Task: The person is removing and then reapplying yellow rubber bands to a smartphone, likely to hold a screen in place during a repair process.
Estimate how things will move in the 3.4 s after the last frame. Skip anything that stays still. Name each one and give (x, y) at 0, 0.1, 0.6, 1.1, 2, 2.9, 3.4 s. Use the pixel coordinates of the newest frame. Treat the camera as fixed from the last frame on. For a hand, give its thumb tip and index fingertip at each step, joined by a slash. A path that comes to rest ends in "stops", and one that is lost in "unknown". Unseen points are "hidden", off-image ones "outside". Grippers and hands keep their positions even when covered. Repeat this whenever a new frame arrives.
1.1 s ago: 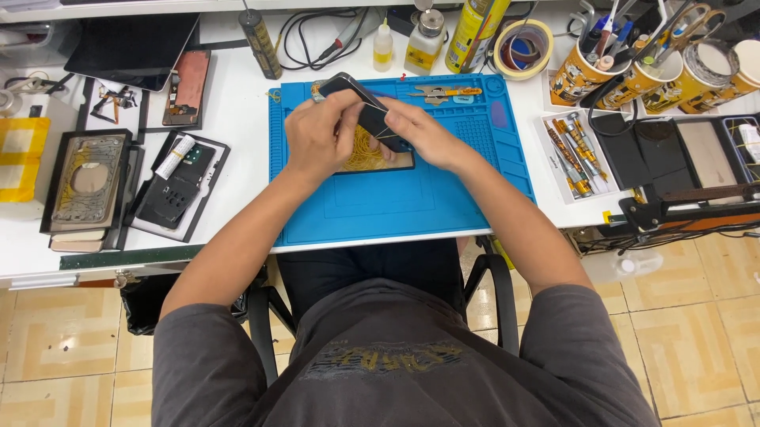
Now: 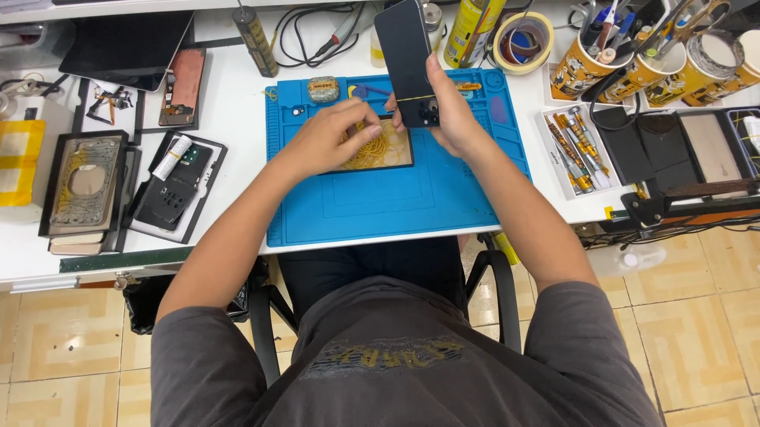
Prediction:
black smartphone: (407, 64) (407, 65) (410, 71) (392, 78) (376, 94) (362, 111) (369, 119)
yellow rubber band: (414, 98) (413, 99) (416, 98) (400, 112) hidden hidden hidden
yellow rubber band: hidden hidden (350, 122) (363, 118) (385, 126) (371, 112) hidden
left hand: (378, 129)/(377, 133) (378, 132)/(381, 135) (363, 127)/(355, 123) (377, 115)/(377, 110) (382, 125)/(376, 123) (367, 111)/(369, 112) (181, 32)/(189, 40)
right hand: (430, 57)/(386, 99) (428, 59)/(386, 96) (432, 62)/(389, 87) (414, 77)/(370, 100) (391, 98)/(363, 95) (382, 109)/(353, 106) (382, 128)/(364, 110)

